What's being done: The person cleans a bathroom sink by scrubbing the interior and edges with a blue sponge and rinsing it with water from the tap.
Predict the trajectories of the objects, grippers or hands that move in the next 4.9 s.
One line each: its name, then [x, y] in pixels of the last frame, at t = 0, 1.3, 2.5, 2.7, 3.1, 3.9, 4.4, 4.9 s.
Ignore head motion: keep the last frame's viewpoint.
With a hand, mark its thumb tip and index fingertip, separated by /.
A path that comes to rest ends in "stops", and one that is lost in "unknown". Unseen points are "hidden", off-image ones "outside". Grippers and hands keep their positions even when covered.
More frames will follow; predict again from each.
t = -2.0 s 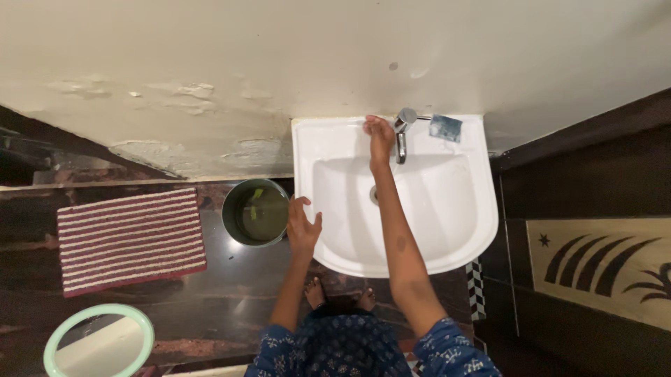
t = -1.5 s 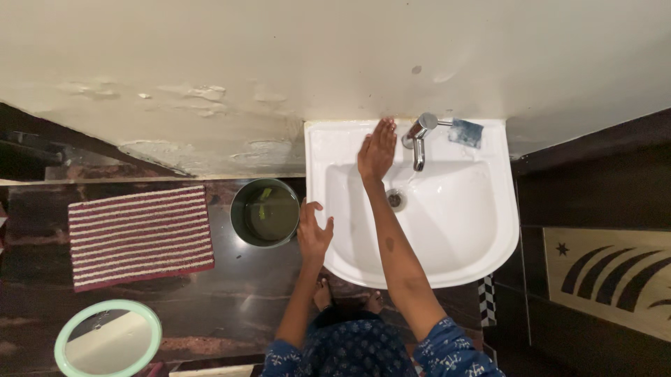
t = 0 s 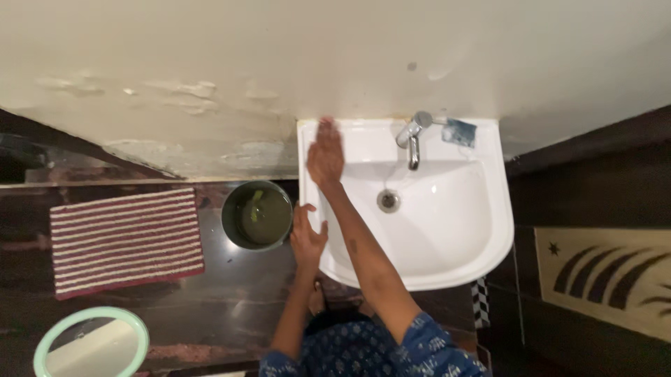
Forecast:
left hand: [325, 223]/[312, 210] [327, 224]/[313, 211] [328, 218]/[315, 206] [325, 220]/[312, 206] [328, 235]/[304, 219] [331, 240]/[299, 238] [332, 241]/[300, 238] [336, 246]/[299, 247]
right hand: [312, 141]/[321, 120] [400, 166]/[400, 166] [307, 152]/[310, 132] [312, 177]/[308, 157] [372, 185]/[366, 184] [366, 154]/[362, 154] [312, 232]/[303, 217] [370, 219]/[361, 217]

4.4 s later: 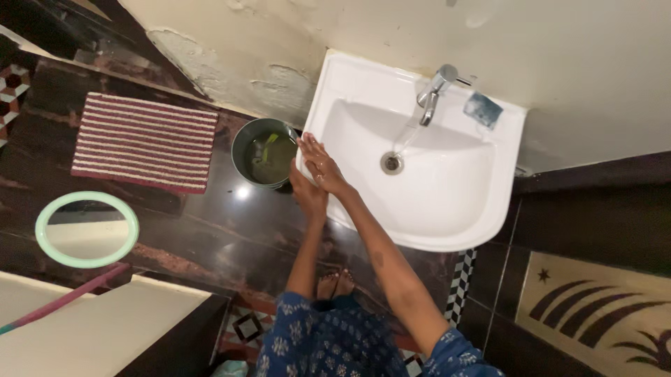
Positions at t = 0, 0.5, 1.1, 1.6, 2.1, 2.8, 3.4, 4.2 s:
left hand: [324, 170]/[294, 159] [327, 180]/[291, 168] [324, 180]/[288, 170] [327, 184]/[292, 174] [325, 178]/[292, 166] [349, 216]/[311, 223] [344, 213]/[306, 219] [341, 207]/[304, 211]
right hand: [308, 161]/[303, 144] [369, 167]/[361, 164] [408, 106]/[406, 106] [321, 158]/[322, 133] [335, 139]/[340, 116] [429, 189]/[420, 182] [390, 131]/[391, 133] [389, 119]/[378, 119]

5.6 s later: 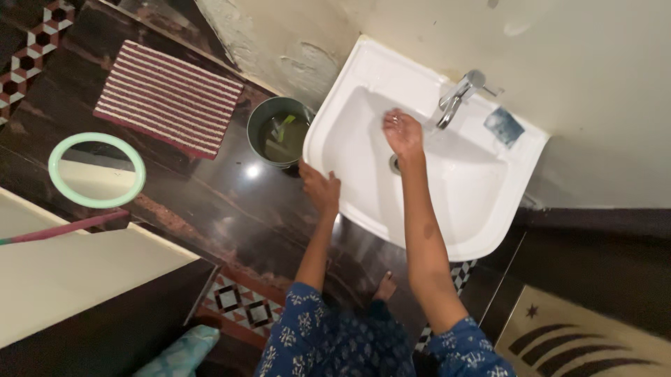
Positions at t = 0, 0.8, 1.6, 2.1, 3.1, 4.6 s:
blue sponge scrub pad: [504, 127] [504, 127] [504, 127] [508, 120] [424, 145] [410, 135]
left hand: [334, 173]/[299, 158] [391, 143]/[395, 146] [429, 127]/[449, 124] [475, 121]/[476, 118] [413, 139]/[413, 136] [404, 124]/[408, 134]
right hand: [398, 111]/[397, 112] [439, 144]/[425, 137] [460, 142]/[454, 129] [514, 128]/[518, 119] [425, 152]/[423, 137] [430, 144]/[422, 141]

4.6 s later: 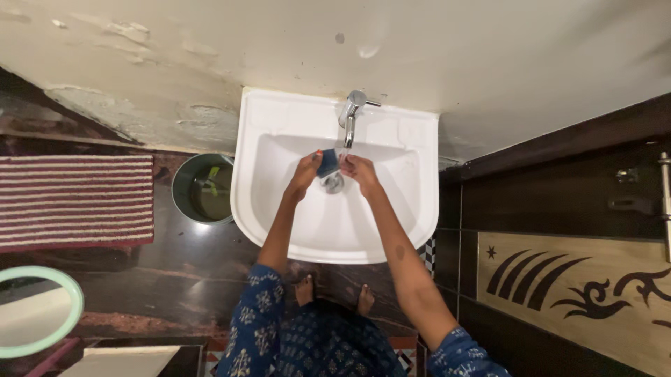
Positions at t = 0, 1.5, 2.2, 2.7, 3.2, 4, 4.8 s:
blue sponge scrub pad: [327, 162] [321, 167] [296, 149] [294, 150] hidden hidden hidden
left hand: [318, 152]/[327, 157] [335, 169]/[323, 165] [314, 141]/[318, 138] [316, 138]/[321, 138] [314, 137]/[318, 137] [317, 135]/[320, 128] [312, 135]/[315, 130]
right hand: [350, 157]/[342, 157] [340, 141]/[335, 142] [381, 106]/[369, 101] [363, 143]/[356, 142] [351, 163]/[349, 160] [341, 150]/[336, 148] [378, 133]/[376, 125]

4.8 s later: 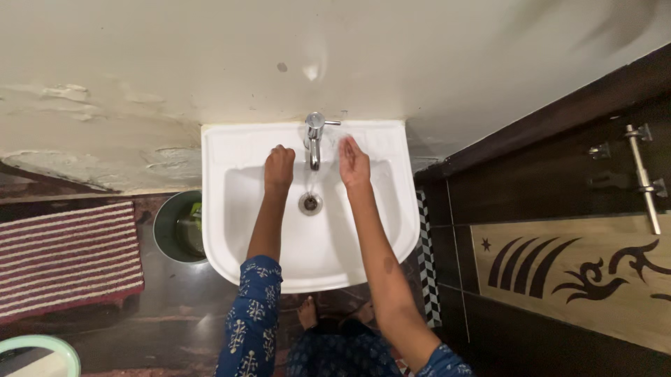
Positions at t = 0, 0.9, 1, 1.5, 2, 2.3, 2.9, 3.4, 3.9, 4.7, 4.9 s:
left hand: [284, 161]/[286, 156] [283, 162]/[285, 158] [281, 162]/[284, 159] [281, 160]/[284, 157] [281, 160]/[283, 157] [282, 158]/[284, 157] [281, 161]/[283, 156] [283, 160]/[286, 157] [284, 159]/[286, 156] [288, 161]/[290, 161] [294, 185]/[299, 179]
right hand: [349, 149]/[344, 142] [322, 157]/[322, 157] [338, 139]/[334, 134] [313, 176]/[312, 173] [323, 162]/[323, 159] [375, 122]/[371, 117] [308, 170]/[305, 170] [359, 135]/[357, 127] [320, 169]/[314, 165] [344, 170]/[341, 169] [366, 159]/[370, 163]

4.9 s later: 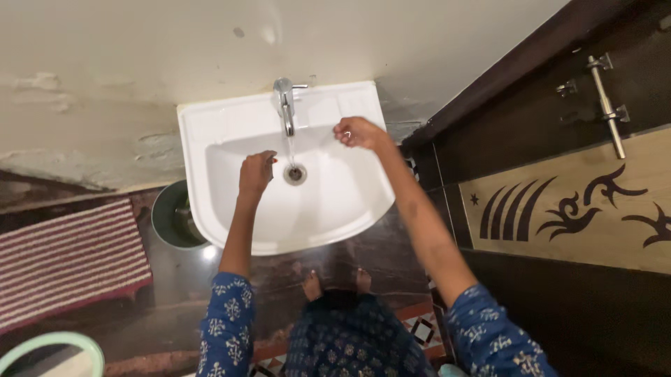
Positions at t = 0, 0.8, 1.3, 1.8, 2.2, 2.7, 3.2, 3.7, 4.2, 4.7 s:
blue sponge scrub pad: [269, 160] [262, 213] [248, 211] [256, 208] [295, 208] [296, 213] [263, 159] [241, 121] stops
left hand: [270, 159]/[275, 153] [266, 210]/[253, 204] [256, 208]/[242, 199] [263, 206]/[252, 197] [300, 206]/[290, 196] [308, 214]/[283, 206] [256, 155]/[255, 146] [255, 130]/[251, 131] [281, 156]/[297, 143] [284, 153]/[298, 143]
right hand: [339, 127]/[343, 130] [317, 145]/[308, 152] [292, 136]/[289, 134] [313, 140]/[311, 139] [368, 140]/[369, 146] [363, 142]/[358, 147] [324, 183]/[320, 183] [326, 170]/[319, 174] [322, 148]/[310, 143] [320, 144]/[312, 143]

